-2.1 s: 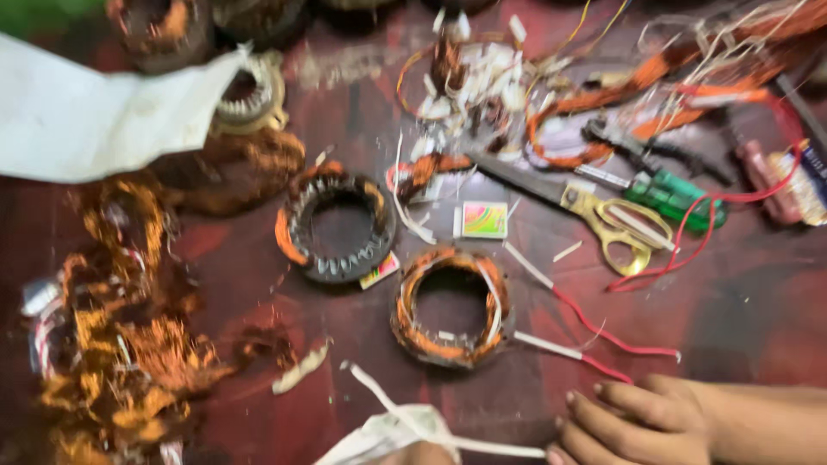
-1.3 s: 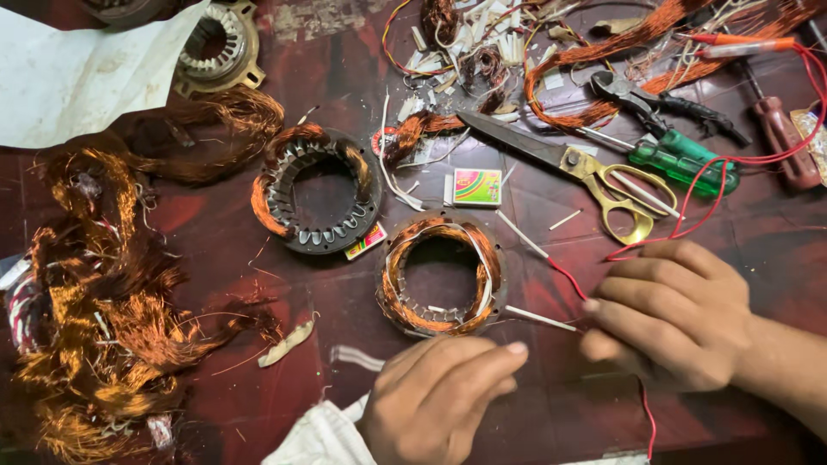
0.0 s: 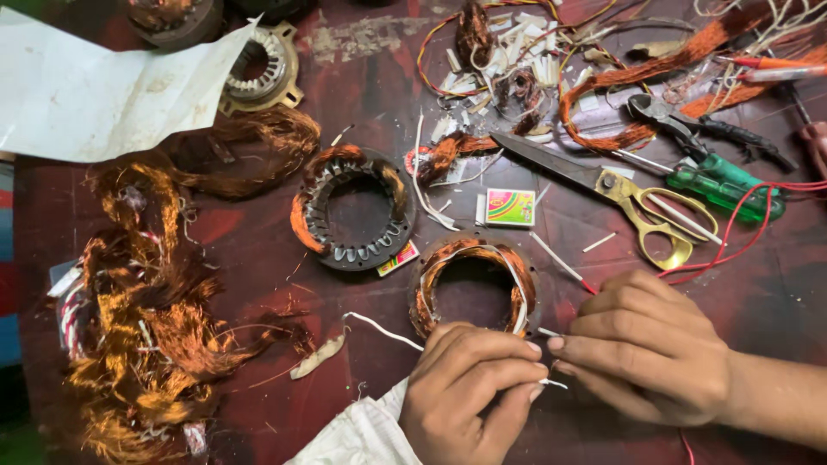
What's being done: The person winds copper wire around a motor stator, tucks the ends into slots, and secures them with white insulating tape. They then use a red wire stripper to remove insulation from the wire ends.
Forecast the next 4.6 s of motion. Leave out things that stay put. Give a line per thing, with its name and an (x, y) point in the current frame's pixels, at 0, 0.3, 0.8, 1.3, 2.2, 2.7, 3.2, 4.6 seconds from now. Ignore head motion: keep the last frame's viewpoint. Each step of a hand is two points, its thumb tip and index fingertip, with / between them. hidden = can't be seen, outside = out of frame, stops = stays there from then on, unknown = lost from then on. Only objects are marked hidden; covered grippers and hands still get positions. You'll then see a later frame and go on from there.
white lead wire with insulating sleeve: (442, 357) (427, 339) (404, 339) (413, 341) (413, 340) (409, 345) (413, 336) (409, 334)
left hand: (537, 381)/(532, 368) (507, 349)/(507, 337) (492, 341)/(489, 332) (493, 347)/(492, 334) (502, 354)/(493, 345) (508, 359)/(506, 361) (510, 351)/(504, 350) (507, 346)/(501, 344)
right hand: (563, 357)/(562, 337) (538, 343)/(533, 319) (533, 370)/(521, 353) (568, 343)/(531, 305) (544, 389)/(531, 372) (544, 322)/(536, 306) (535, 366)/(530, 341) (526, 364)/(523, 341)

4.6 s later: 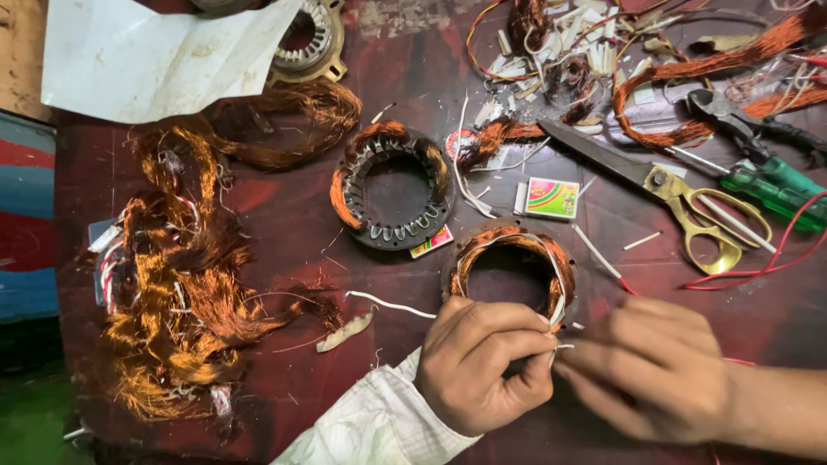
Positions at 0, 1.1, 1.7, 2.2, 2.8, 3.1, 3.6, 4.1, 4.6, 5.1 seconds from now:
left hand: (546, 341)/(543, 338) (546, 343)/(539, 343) (546, 346)/(539, 346) (547, 352)/(545, 356) (545, 349)/(543, 353) (547, 351)/(545, 355) (549, 352)/(547, 355) (547, 350)/(541, 354) (553, 352)/(543, 352) (540, 340)/(547, 328)
right hand: (561, 361)/(562, 338) (574, 375)/(571, 361) (568, 376)/(563, 351) (578, 351)/(582, 328) (578, 356)/(583, 333) (575, 358)/(574, 335) (565, 368)/(572, 346) (568, 378)/(576, 359) (570, 360)/(575, 335) (584, 342)/(588, 335)

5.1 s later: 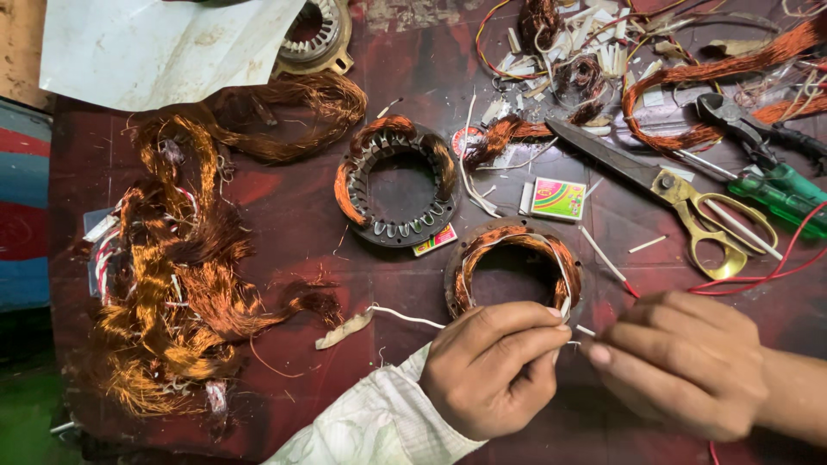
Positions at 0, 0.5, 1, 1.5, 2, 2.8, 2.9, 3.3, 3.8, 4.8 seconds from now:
left hand: (550, 341)/(559, 328) (551, 352)/(566, 332) (558, 344)/(564, 331) (556, 351)/(566, 338) (555, 349)/(565, 338) (553, 342)/(563, 330) (555, 345)/(562, 333) (559, 351)/(570, 337) (567, 348)/(572, 339) (552, 342)/(562, 328)
right hand: (594, 343)/(600, 337) (613, 347)/(603, 328) (593, 348)/(592, 334) (605, 360)/(596, 329) (587, 358)/(600, 332) (605, 352)/(591, 337) (613, 344)/(590, 330) (593, 356)/(595, 338) (606, 349)/(608, 331) (605, 347)/(577, 352)

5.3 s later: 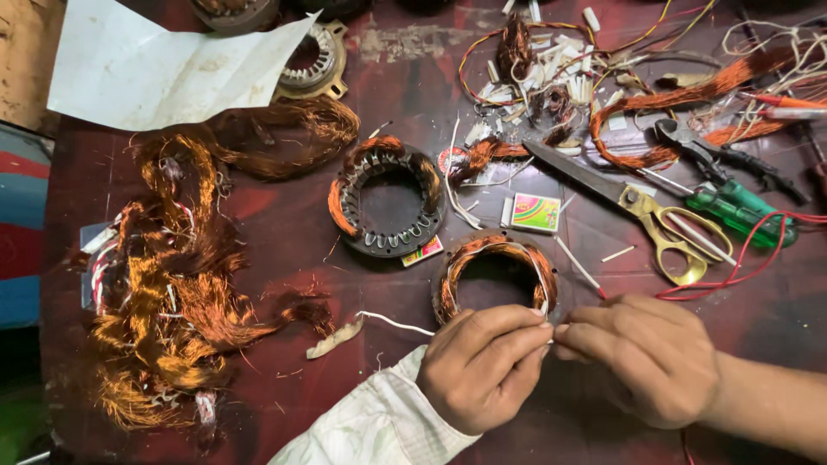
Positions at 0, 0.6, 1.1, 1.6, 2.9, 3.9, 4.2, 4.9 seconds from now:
white lead wire with insulating sleeve: (445, 336) (448, 335) (448, 334) (451, 332) (461, 343) (532, 444) (536, 429) (538, 413)
left hand: (542, 339)/(541, 325) (544, 340)/(538, 329) (546, 337)/(537, 330) (532, 335)/(534, 320) (487, 357)/(471, 320) outside/(518, 451) (531, 463)/(524, 448) outside/(526, 414)
right hand: (559, 348)/(569, 319) (565, 331)/(568, 330) (566, 327)/(575, 339) (765, 271)/(724, 287) (731, 229)/(730, 230) outside/(542, 453) (570, 459)/(548, 437) (572, 418)/(555, 405)

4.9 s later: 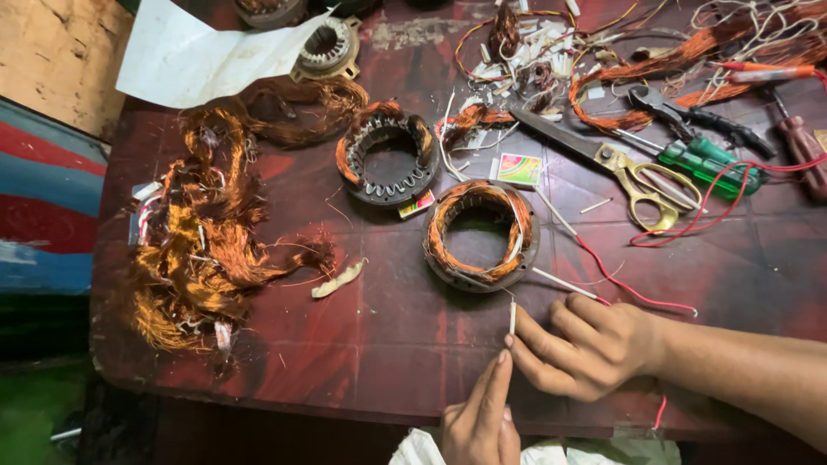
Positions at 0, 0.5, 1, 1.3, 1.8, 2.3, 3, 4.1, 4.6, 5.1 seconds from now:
white lead wire with insulating sleeve: (509, 346) (516, 334) (488, 333) (445, 300) (432, 299) (429, 305) (409, 310) (415, 194) stops
short white insulating sleeve: (668, 189) (668, 189) (668, 189) (668, 189) (668, 189) (668, 189) (660, 180) (803, 64) (742, 104) (718, 134)
left hand: (503, 414)/(500, 352) (508, 413)/(510, 344) (448, 386)/(471, 330) (398, 329)/(423, 290) (413, 319)/(430, 293) (415, 312)/(428, 294) (334, 311)/(328, 300) (499, 299)/(483, 248) (516, 289)/(509, 240) (395, 244)/(397, 218)
right hand: (537, 344)/(518, 326) (543, 333)/(523, 320) (541, 329)/(517, 306) (549, 308)/(522, 287) outside (677, 150)/(683, 131) (667, 177)/(687, 163) (791, 92)/(809, 74) (731, 126)/(725, 119) (707, 169)/(704, 159)

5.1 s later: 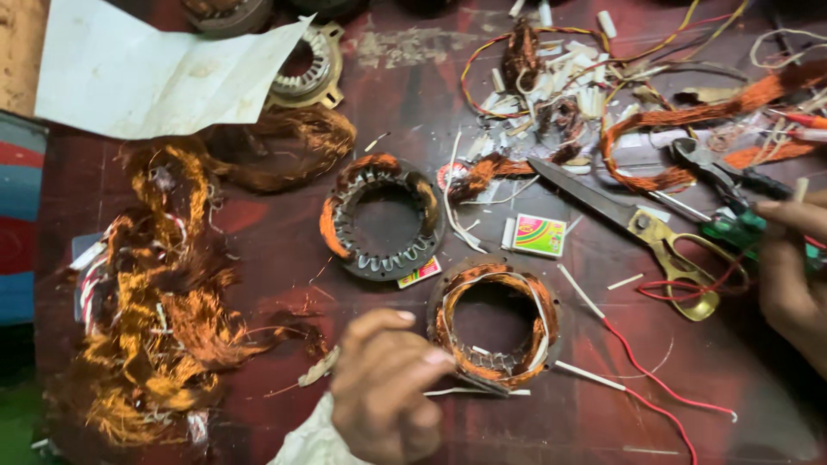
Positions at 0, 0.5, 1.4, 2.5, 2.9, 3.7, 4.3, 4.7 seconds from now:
short white insulating sleeve: (799, 196) (753, 270) (683, 288) (678, 290) (683, 291) (715, 360) (731, 319) (598, 343)
bent white wire with frayed end: (447, 200) (447, 200) (447, 200) (416, 159) (421, 170) (422, 348) (537, 371) (540, 410)
dark stator with partial copper winding: (382, 220) (382, 220) (389, 202) (360, 196) (360, 199) (370, 220) stops
colourful matchbox: (419, 273) hidden hidden (440, 263) (446, 271) (433, 281) stops
left hand: (425, 397)/(425, 356) (429, 276)/(423, 254) (472, 237)/(471, 232) (440, 232)/(452, 210) (442, 234)/(472, 198) (416, 346)/(393, 338) (482, 376)/(481, 344) (550, 411)/(552, 371)
right hand: (778, 234)/(776, 223) (727, 293)/(724, 278) (672, 291)/(664, 279) (668, 300)/(660, 286) (670, 300)/(665, 287) (687, 351)/(674, 352) (675, 408)/(659, 386) (620, 421)/(599, 388)

